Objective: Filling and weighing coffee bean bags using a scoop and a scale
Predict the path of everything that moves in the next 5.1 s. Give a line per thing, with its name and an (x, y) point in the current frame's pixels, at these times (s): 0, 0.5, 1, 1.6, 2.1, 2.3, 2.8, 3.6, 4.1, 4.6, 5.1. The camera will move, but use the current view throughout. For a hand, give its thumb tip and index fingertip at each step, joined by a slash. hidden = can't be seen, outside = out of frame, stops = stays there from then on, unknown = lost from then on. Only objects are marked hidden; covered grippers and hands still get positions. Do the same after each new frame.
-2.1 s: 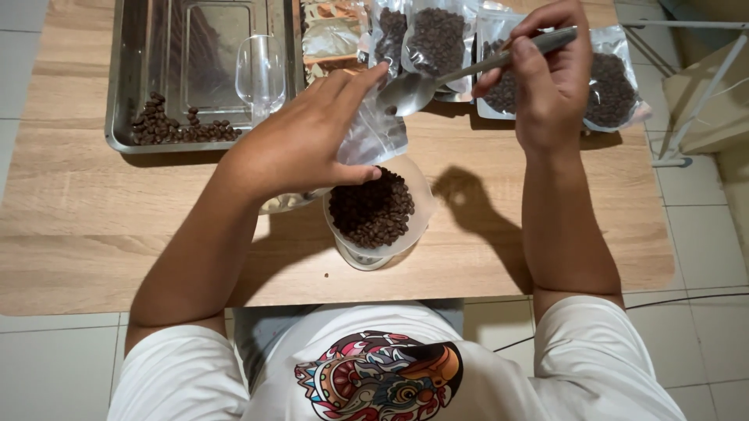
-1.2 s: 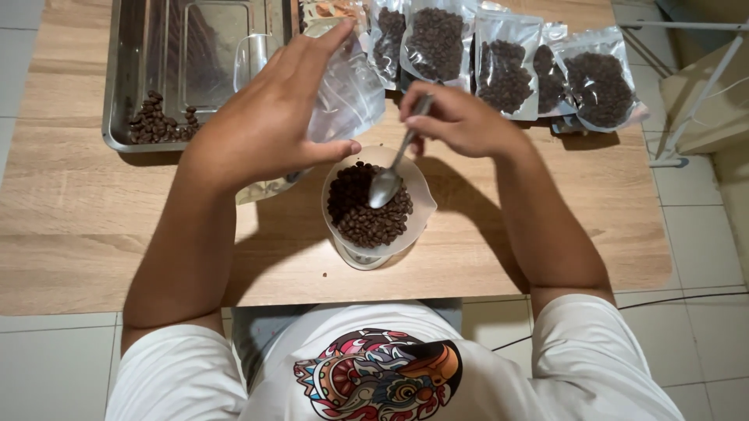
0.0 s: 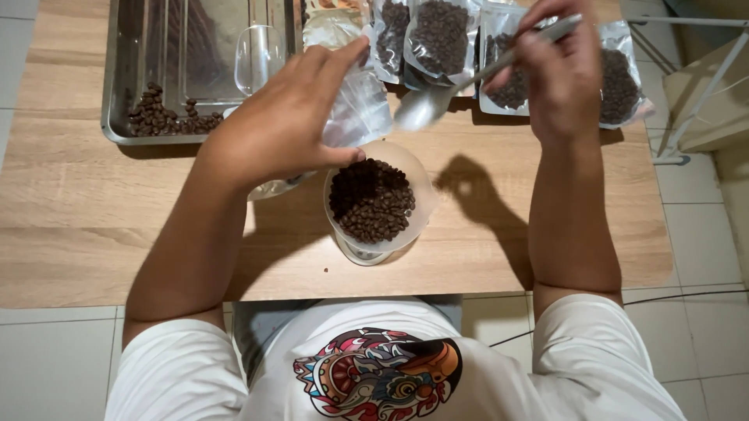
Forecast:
metal spoon: (482, 75) (396, 137) (483, 65) (509, 130) (450, 168) (472, 153) (474, 113) (446, 196) (464, 166) (468, 160) (455, 180)
clear and silver zip pouch: (351, 115) (334, 100) (367, 125) (352, 102) (347, 108) (350, 125) (366, 149) (349, 124) (347, 123) (340, 184) (323, 209)
left hand: (355, 166)/(363, 43) (343, 153)/(339, 15) (370, 175)/(384, 56) (362, 161)/(363, 25) (353, 162)/(359, 26) (357, 177)/(369, 51) (368, 196)/(394, 80) (353, 175)/(368, 49) (353, 174)/(366, 48) (345, 228)/(354, 126) (354, 242)/(307, 162)
right hand: (511, 42)/(515, 32) (412, 92)/(404, 92) (533, 28)/(545, 7) (537, 95)/(535, 82) (478, 144)/(473, 143) (511, 129)/(514, 126) (526, 94)/(531, 93) (475, 166)/(472, 173) (504, 145)/(502, 148) (519, 150)/(511, 150) (503, 174)/(491, 175)

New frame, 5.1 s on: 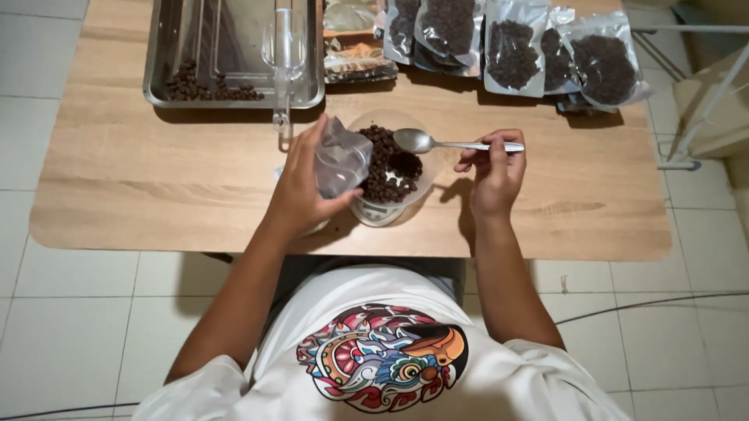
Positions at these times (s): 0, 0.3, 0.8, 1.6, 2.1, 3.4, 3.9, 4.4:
metal spoon: (456, 144) (447, 156) (437, 149) (445, 154) (443, 147) (435, 158) (445, 141) (400, 144)
left hand: (362, 195)/(323, 117) (351, 182)/(303, 115) (352, 188)/(307, 115) (355, 199)/(311, 120) (350, 195)/(314, 125) stops
right hand: (500, 137)/(489, 140) (483, 141)/(473, 148) (473, 139)/(466, 144) (474, 150)/(470, 155) (476, 142)/(468, 149) (463, 148)/(457, 158) (490, 142)/(473, 145) (432, 155)/(420, 151)

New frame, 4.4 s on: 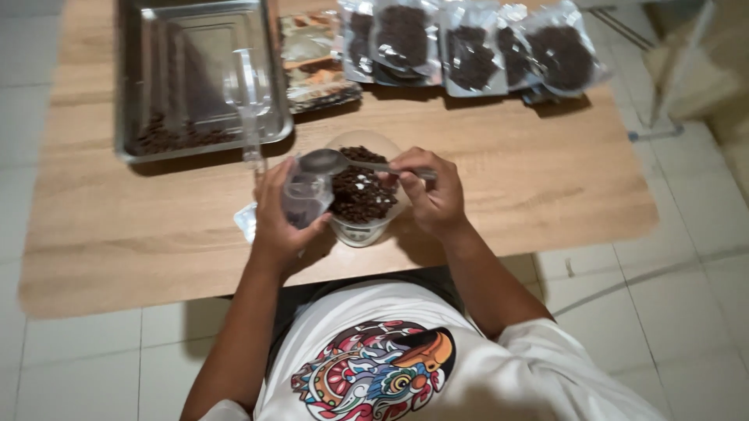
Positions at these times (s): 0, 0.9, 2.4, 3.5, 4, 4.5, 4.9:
metal spoon: (367, 166) (398, 158) (378, 160) (420, 152) (368, 166) (417, 182) (422, 163)
right hand: (400, 172)/(388, 169) (429, 143)/(418, 151) (418, 157)/(401, 155) (465, 136)/(448, 145) (409, 166)/(394, 165) (451, 152)/(440, 166) (465, 143)/(448, 154)

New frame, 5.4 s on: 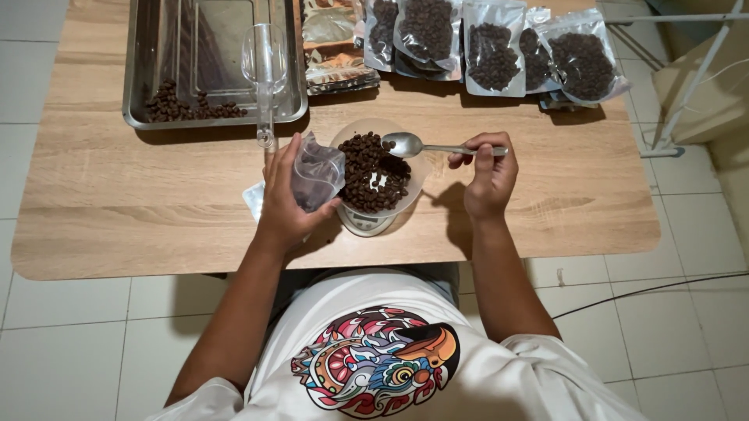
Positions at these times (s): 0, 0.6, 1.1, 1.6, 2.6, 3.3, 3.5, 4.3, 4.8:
metal spoon: (442, 147) (391, 148) (422, 164) (437, 141) (424, 142) (433, 165) (417, 161) (401, 148) (435, 172)
right hand: (489, 144)/(469, 148) (434, 157)/(415, 154) (458, 142)/(446, 153) (492, 134)/(470, 139) (481, 142)/(455, 142) (473, 140)/(455, 152) (454, 139)/(438, 151) (451, 158)/(429, 152) (479, 140)/(460, 155)

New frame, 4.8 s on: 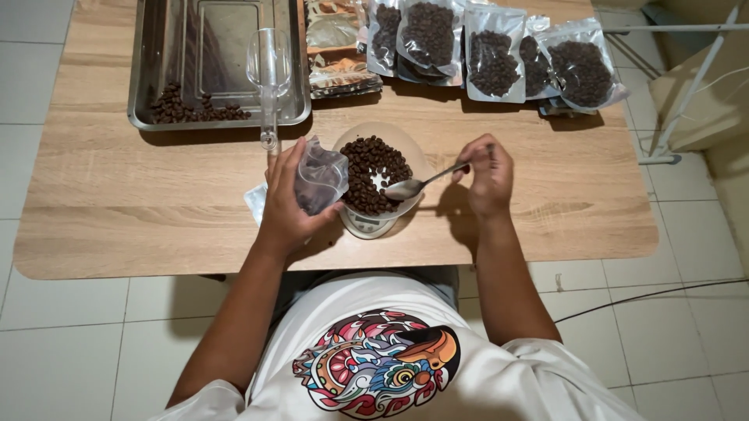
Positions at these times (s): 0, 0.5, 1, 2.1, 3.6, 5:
metal spoon: (437, 175) (443, 154) (433, 141) (412, 165) (416, 144) (413, 161)
clear and silver zip pouch: (318, 178) (319, 177) (318, 178) (318, 177) (318, 179) (304, 170)
left hand: (341, 211)/(300, 139) (341, 209)/(300, 138) (341, 210)/(300, 138) (342, 209)/(300, 136) (342, 210)/(301, 140) (332, 195)/(284, 132)
right hand: (480, 144)/(461, 158) (497, 142)/(472, 148) (496, 145)/(468, 143) (457, 138)/(440, 150) (476, 155)/(451, 150) (313, 313)/(295, 300)

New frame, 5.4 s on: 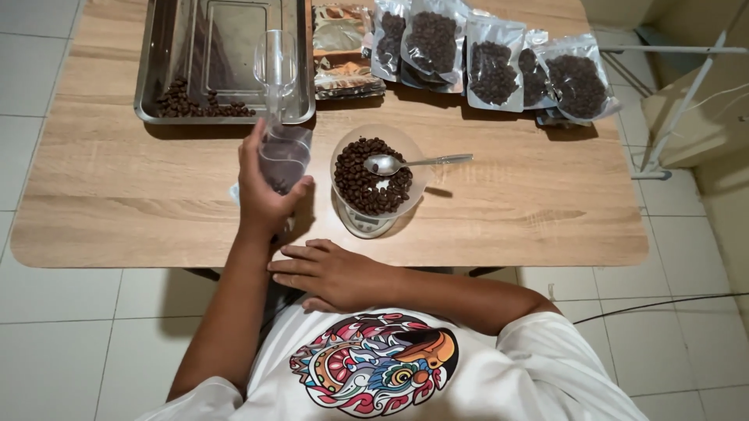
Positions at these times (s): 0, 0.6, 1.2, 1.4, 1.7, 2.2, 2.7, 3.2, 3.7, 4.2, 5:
clear and silver zip pouch: (282, 158) (230, 140) (137, 128) (168, 138) (258, 200) (432, 208) (571, 154) (563, 149) stops
left hand: (313, 183)/(257, 123) (268, 158)/(195, 100) (167, 146)/(73, 79) (200, 164)/(118, 79) (291, 245)/(217, 138) (317, 251)/(296, 165) (229, 228)/(224, 215) (228, 197)/(217, 195) (205, 212)/(217, 200) (215, 199)/(220, 200) (198, 200)/(209, 203)
right hand: (298, 306)/(275, 278) (275, 289)/(256, 245) (271, 268)/(258, 214) (269, 252)/(277, 165) (290, 287)/(320, 152) (399, 284)/(385, 199) (522, 178)/(588, 158) (518, 176)/(531, 152) (518, 177)/(545, 150) (518, 177)/(552, 153) (518, 178)/(542, 151)

